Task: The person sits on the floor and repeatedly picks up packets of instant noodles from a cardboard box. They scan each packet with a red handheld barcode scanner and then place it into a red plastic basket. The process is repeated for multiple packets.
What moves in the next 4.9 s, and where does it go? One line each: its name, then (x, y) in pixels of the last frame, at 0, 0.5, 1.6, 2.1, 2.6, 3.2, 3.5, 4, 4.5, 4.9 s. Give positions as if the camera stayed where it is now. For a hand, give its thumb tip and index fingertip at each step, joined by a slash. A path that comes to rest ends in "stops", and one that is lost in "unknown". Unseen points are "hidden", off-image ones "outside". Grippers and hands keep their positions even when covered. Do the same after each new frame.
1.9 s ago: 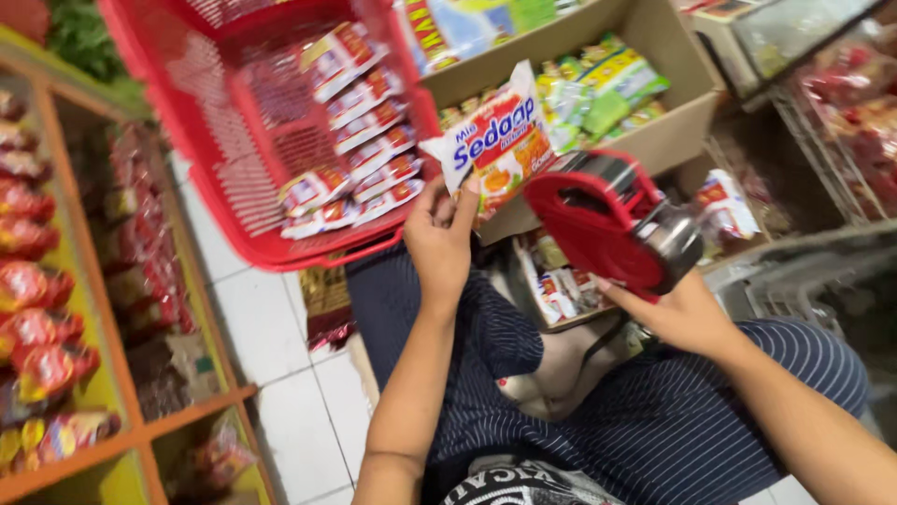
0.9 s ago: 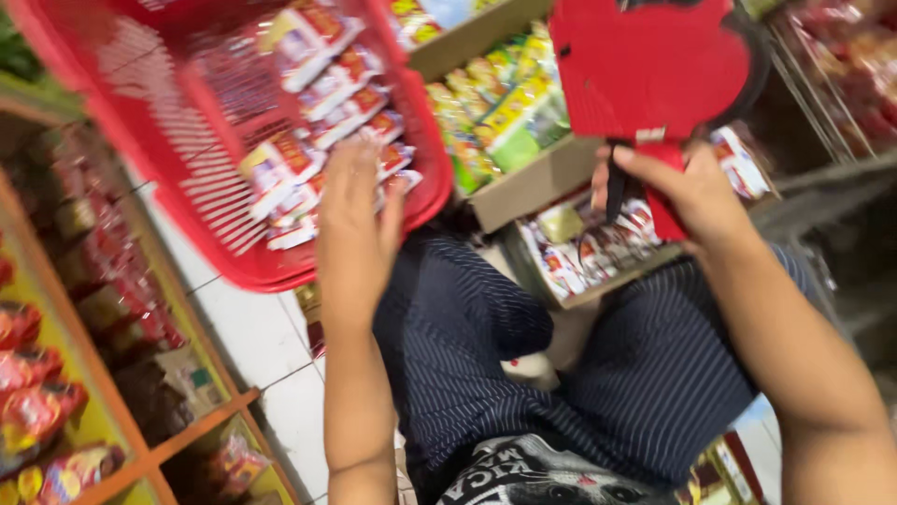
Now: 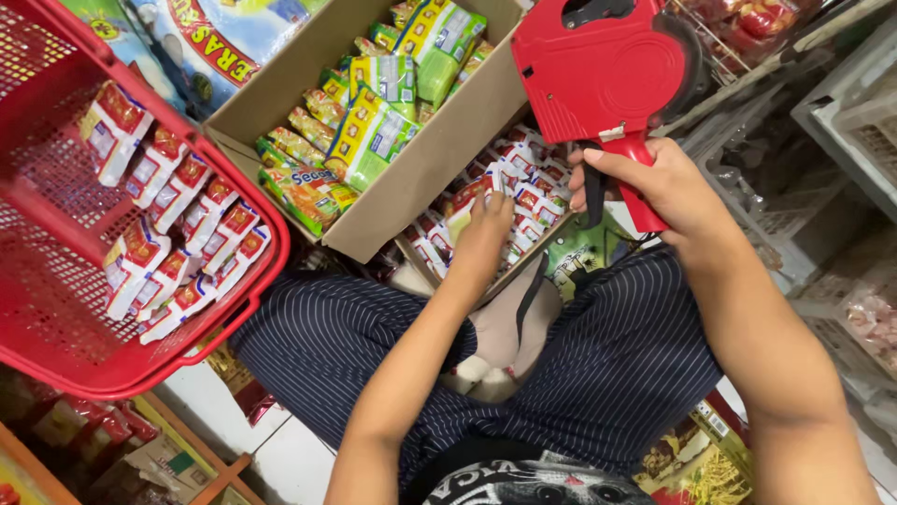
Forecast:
red handheld price label gun: (605, 70) (577, 95) (550, 94) (523, 142) (467, 200) (421, 158) (455, 103) (704, 15) (783, 23) (769, 21)
white and orange Mie Sedaap noodle packet: (474, 203) (478, 229) (496, 229) (399, 193) (306, 209) (142, 257) (116, 257) stops
left hand: (501, 227)/(509, 206) (457, 269)/(427, 266) (459, 254)/(455, 222) (400, 226)/(374, 210) (318, 253)/(295, 230) (156, 273)/(135, 244) (182, 259)/(115, 237) (537, 226)/(536, 186) (611, 155)/(583, 139) (554, 188)/(536, 167)
right hand: (595, 156)/(578, 156) (565, 174)/(557, 173) (532, 217)/(523, 161) (517, 236)/(513, 216) (487, 280)/(478, 257) (449, 248)/(436, 220) (468, 210)/(459, 189) (647, 95)/(641, 82) (722, 110)/(705, 112) (707, 106)/(693, 107)

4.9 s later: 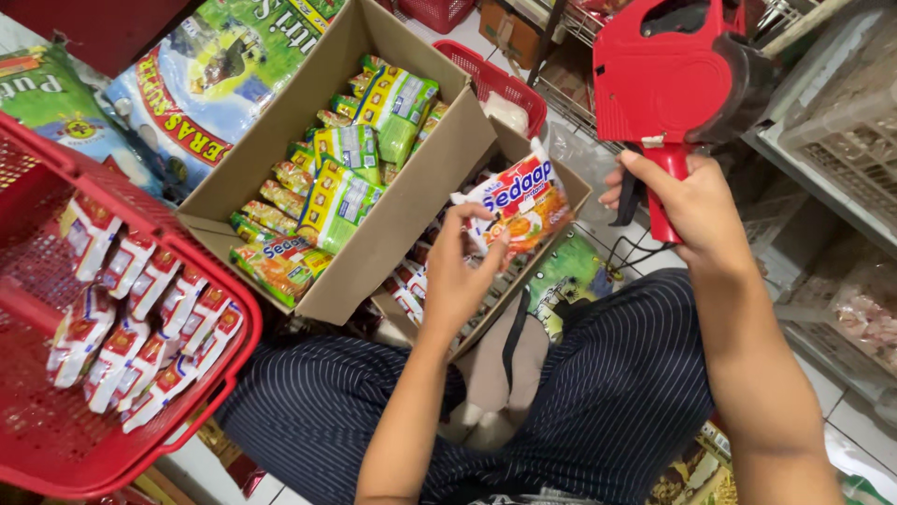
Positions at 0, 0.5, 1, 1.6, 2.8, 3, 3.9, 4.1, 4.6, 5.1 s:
red handheld price label gun: (676, 77) (542, 106) (500, 141) (428, 240) (373, 201) (380, 179) (545, 126) (551, 117) (572, 100) (576, 119)
white and orange Mie Sedaap noodle packet: (514, 203) (487, 255) (439, 272) (341, 260) (64, 298) (47, 315) stops
left hand: (501, 241)/(482, 222) (447, 291)/(423, 257) (405, 300)/(403, 274) (357, 280)/(340, 270) (92, 320)/(74, 297) (131, 316)/(81, 291) (475, 260)/(486, 248) (469, 258)/(473, 257) (471, 259)/(472, 262) (463, 256)/(463, 260)
right hand: (632, 157)/(622, 156) (529, 216)/(522, 185) (492, 233)/(490, 202) (445, 312)/(438, 291) (401, 279)/(394, 261) (404, 261)/(393, 228) (530, 188)/(524, 174) (535, 188)/(529, 181) (554, 182)/(546, 176) (555, 183)/(545, 178)

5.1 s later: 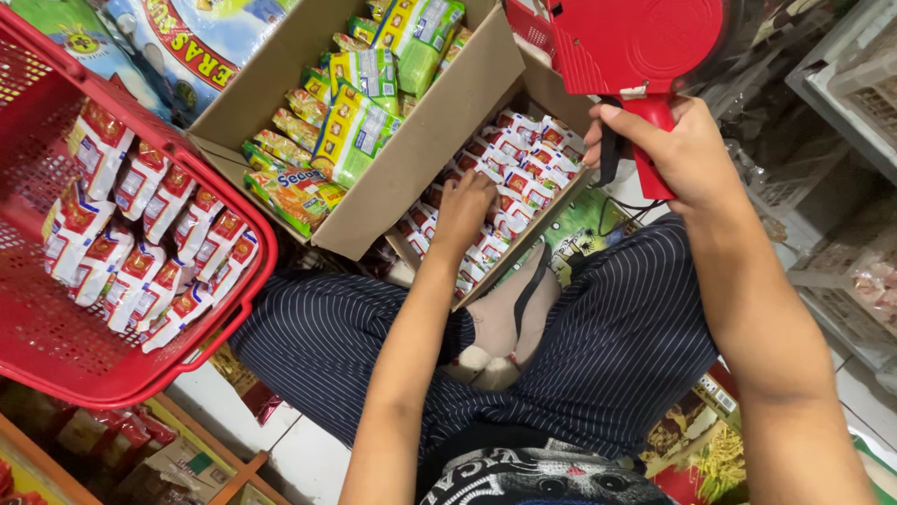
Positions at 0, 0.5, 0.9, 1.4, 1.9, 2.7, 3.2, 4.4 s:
red handheld price label gun: (642, 42) (626, 47) (631, 43) (637, 41) (617, 40) (547, 74) (546, 80) (435, 119)
white and orange Mie Sedaap noodle packet: hidden hidden (509, 203) (505, 198) (500, 159) (479, 205) (453, 208) outside
left hand: (490, 205)/(490, 209) (509, 211)/(510, 214) (494, 209)/(502, 211) (491, 203)/(494, 203) (462, 161)/(467, 154) (432, 250)/(418, 227) (429, 240)/(428, 220) (47, 302)/outside
right hand: (609, 114)/(598, 111) (599, 118)/(590, 115) (604, 119)/(595, 116) (604, 116)/(597, 112) (601, 123)/(592, 120) (527, 172)/(519, 154) (511, 188)/(515, 160) (454, 216)/(446, 186)

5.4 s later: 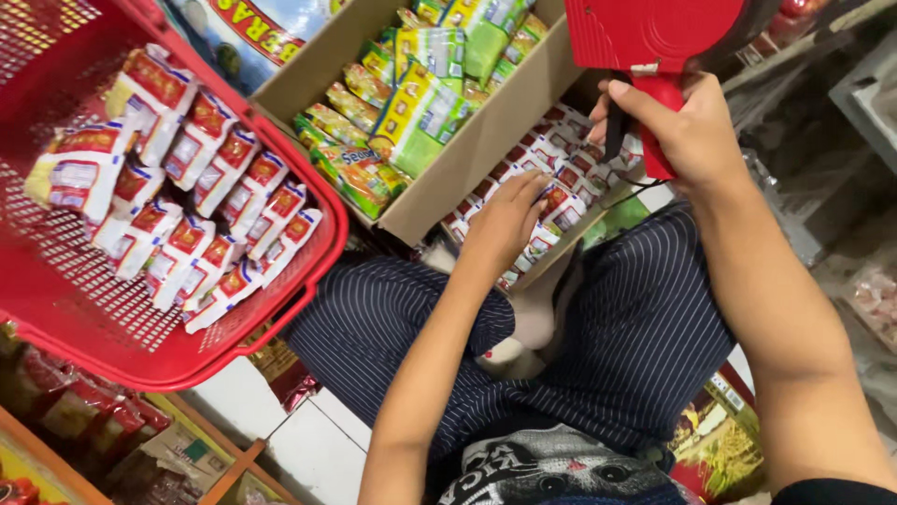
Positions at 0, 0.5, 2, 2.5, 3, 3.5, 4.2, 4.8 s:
red handheld price label gun: (662, 31) (639, 56) (579, 79) (636, 37) (635, 59) (524, 162) (521, 121) (660, 68)
white and orange Mie Sedaap noodle packet: hidden (525, 227) (540, 231) (521, 198) (459, 161) (419, 135) (272, 189) (239, 192)
left hand: (539, 210)/(542, 185) (513, 226)/(525, 223) (500, 234)/(511, 227) (442, 218)/(461, 187) (451, 209)/(438, 184) (427, 189)/(405, 180) (290, 260)/(249, 221) (517, 237)/(510, 203)
right hand: (617, 89)/(609, 82) (618, 122)/(606, 117) (598, 149)/(569, 159) (585, 168)/(587, 119) (590, 166)/(587, 149) (527, 244)/(518, 218) (525, 211)/(515, 170) (624, 144)/(619, 125)

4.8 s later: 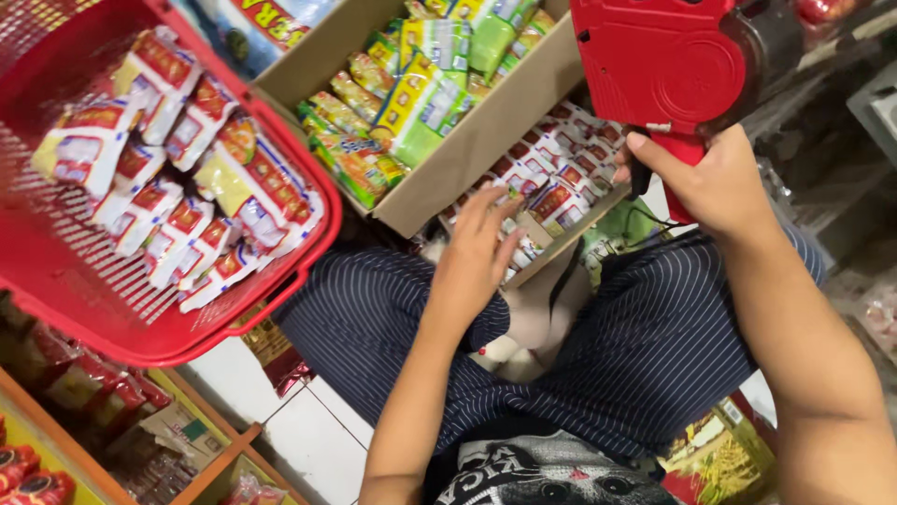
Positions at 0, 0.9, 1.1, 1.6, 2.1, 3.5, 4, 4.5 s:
red handheld price label gun: (676, 67) (721, 40) (725, 38) (614, 54) (667, 38) (532, 143) (581, 98) (721, 49)
white and orange Mie Sedaap noodle packet: (555, 205) (552, 186) (578, 178) (577, 206) (547, 172) (268, 156) (246, 173) (246, 173)
left hand: (524, 232)/(518, 198) (539, 196)/(543, 183) (542, 217)/(567, 180) (519, 262)/(543, 242) (517, 227)/(506, 186) (297, 226)/(248, 222) (296, 225)/(269, 190) (568, 210)/(582, 186)
right hand: (636, 142)/(632, 123) (688, 124)/(669, 126) (687, 120)/(669, 124) (619, 157)/(593, 149) (603, 164)/(604, 108) (539, 235)/(529, 203) (570, 198)/(565, 153) (678, 125)/(674, 115)

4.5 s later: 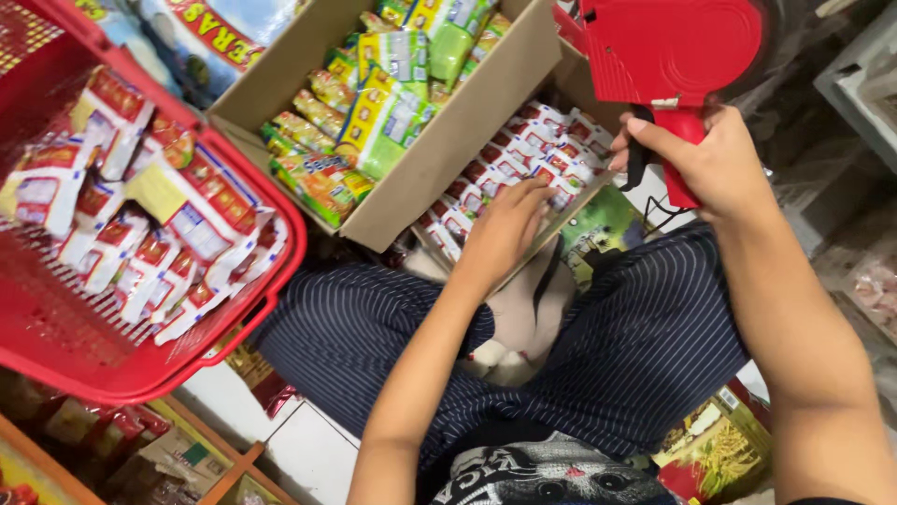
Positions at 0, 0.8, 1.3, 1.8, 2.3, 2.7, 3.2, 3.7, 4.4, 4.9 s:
red handheld price label gun: (670, 49) (702, 26) (656, 29) (555, 61) (533, 47) (547, 40) (513, 101) (472, 179) (556, 69) (758, 34)
white and orange Mie Sedaap noodle packet: hidden (550, 176) (504, 166) (504, 198) (474, 192) (433, 199) (371, 175) (260, 186) (157, 144) (157, 144)
left hand: (539, 215)/(552, 190) (536, 184)/(539, 161) (469, 237)/(469, 195) (473, 276)/(466, 242) (420, 238)/(400, 203) (391, 247)/(369, 219) (358, 225)/(326, 224) (258, 256)/(211, 255) (403, 218)/(391, 181) (566, 174)/(586, 141)
right hand: (635, 128)/(631, 117) (666, 110)/(650, 109) (633, 123)/(616, 128) (559, 167)/(540, 145) (523, 181)/(510, 143) (531, 159)/(519, 145) (504, 215)/(491, 196) (503, 253)/(487, 221) (551, 169)/(547, 147) (702, 103)/(691, 95)

